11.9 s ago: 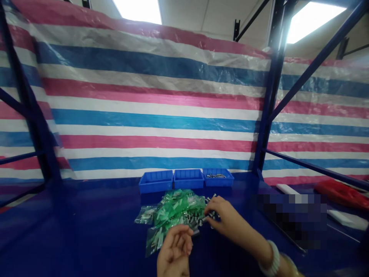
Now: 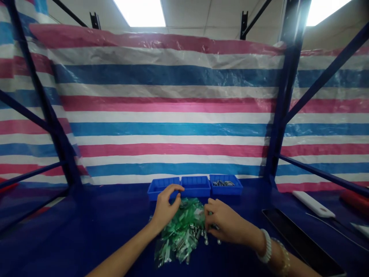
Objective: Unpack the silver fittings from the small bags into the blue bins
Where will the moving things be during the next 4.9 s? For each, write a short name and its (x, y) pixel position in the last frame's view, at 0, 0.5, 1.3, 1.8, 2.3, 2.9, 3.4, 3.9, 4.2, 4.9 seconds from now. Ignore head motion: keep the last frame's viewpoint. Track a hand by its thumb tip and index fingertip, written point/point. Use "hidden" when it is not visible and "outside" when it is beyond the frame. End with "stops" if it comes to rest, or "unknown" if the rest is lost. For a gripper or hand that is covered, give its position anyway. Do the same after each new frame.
silver fitting: hidden hidden (205, 216) (207, 210) (224, 181) hidden hidden hidden hidden hidden
left hand: (178, 194)/(185, 192) (185, 204)/(191, 204) (195, 229)/(202, 211) (196, 231)/(206, 214) (189, 223)/(199, 212) (185, 215)/(193, 206) (186, 219)/(195, 211) (188, 226)/(200, 210) (192, 236)/(205, 216) (195, 232)/(205, 215)
right hand: (209, 232)/(208, 233) (209, 228)/(213, 229) (209, 219)/(203, 218) (202, 217)/(201, 213) (225, 184)/(221, 183) (204, 234)/(200, 236) (201, 237)/(203, 235) (205, 215)/(204, 215) (205, 217)/(202, 216) (203, 214)/(204, 210)

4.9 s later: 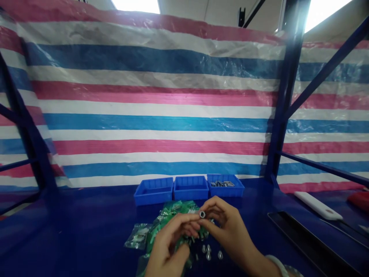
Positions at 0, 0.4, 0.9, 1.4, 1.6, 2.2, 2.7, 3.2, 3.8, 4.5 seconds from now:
silver fitting: (202, 215) (209, 192) hidden hidden hidden hidden hidden hidden hidden hidden
silver fitting: hidden hidden hidden hidden (199, 238) (202, 223) (210, 210) (225, 176) hidden hidden
pile of small green plastic bags: (173, 220) (173, 220) (173, 220) (173, 220) (173, 220) (173, 220) (173, 220) (173, 220) (175, 240) (175, 242)
left hand: (188, 247)/(202, 223) (182, 234)/(196, 214) (179, 221)/(194, 210) (179, 228)/(196, 217) (180, 228)/(194, 214) (190, 256)/(203, 220) (185, 268)/(204, 215) (182, 235)/(192, 204) (190, 230)/(193, 205) (187, 219)/(193, 211)
right hand: (198, 221)/(201, 217) (209, 195)/(202, 190) (212, 210)/(209, 210) (200, 240)/(204, 242) (200, 237)/(198, 239) (204, 223)/(200, 220) (200, 219)/(203, 212) (223, 179)/(223, 175) (207, 224)/(197, 210) (205, 228)/(197, 207)

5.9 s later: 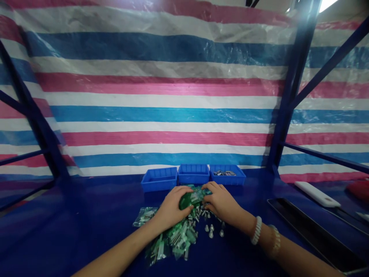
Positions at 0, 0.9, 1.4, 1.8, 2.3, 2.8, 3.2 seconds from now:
silver fitting: hidden (203, 204) (217, 170) (227, 170) hidden hidden hidden
pile of small green plastic bags: (179, 220) (177, 216) (177, 216) (177, 216) (177, 216) (179, 224) (175, 214)
left hand: (191, 207)/(194, 192) (189, 233)/(202, 199) (177, 179)/(187, 166) (184, 178)/(181, 174) (181, 180)/(182, 178) outside/(180, 215) (177, 261)/(183, 209)
right hand: (205, 206)/(204, 205) (199, 208)/(198, 204) (214, 174)/(217, 172) (228, 171)/(225, 168) (224, 180)/(216, 176) (194, 253)/(181, 234) (193, 212)/(190, 215)

